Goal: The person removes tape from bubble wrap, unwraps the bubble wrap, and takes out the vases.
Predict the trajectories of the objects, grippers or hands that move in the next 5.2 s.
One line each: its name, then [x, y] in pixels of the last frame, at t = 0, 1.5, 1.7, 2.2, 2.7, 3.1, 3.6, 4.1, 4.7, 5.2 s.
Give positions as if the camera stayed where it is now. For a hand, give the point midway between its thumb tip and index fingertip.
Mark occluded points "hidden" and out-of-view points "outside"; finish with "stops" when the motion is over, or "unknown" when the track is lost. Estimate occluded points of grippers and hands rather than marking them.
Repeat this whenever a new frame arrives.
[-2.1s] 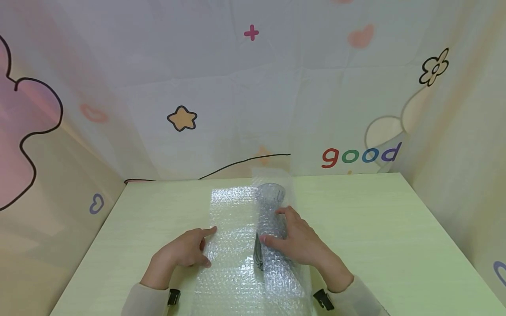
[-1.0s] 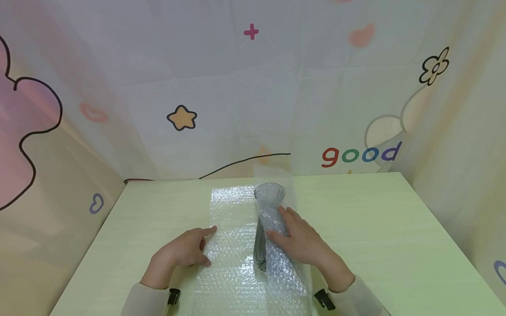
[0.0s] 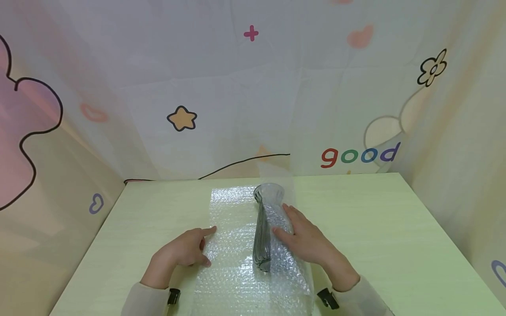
clear bubble wrap sheet: [253, 247] [254, 247] [254, 247] [256, 247] [257, 247] [258, 247] [259, 247] [261, 247] stops

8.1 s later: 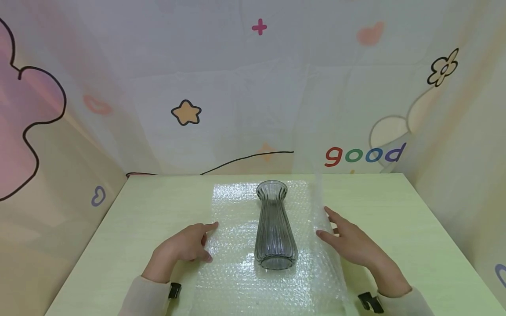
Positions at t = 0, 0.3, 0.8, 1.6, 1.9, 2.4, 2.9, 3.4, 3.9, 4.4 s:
right hand: [318, 214] [321, 213] [326, 214] [330, 210] [330, 212] [332, 216] [333, 217] [335, 219] [337, 222] [339, 224]

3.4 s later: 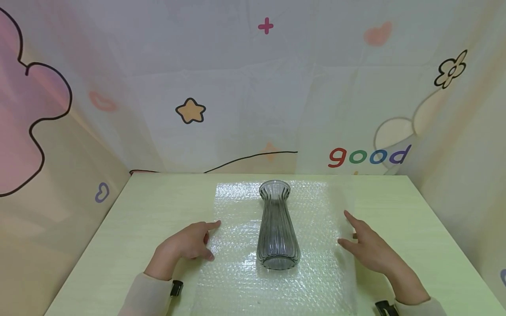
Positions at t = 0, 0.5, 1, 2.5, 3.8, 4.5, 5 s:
right hand: [338, 220] [340, 223] [341, 225] [349, 229] [355, 228] [359, 228] [361, 228]

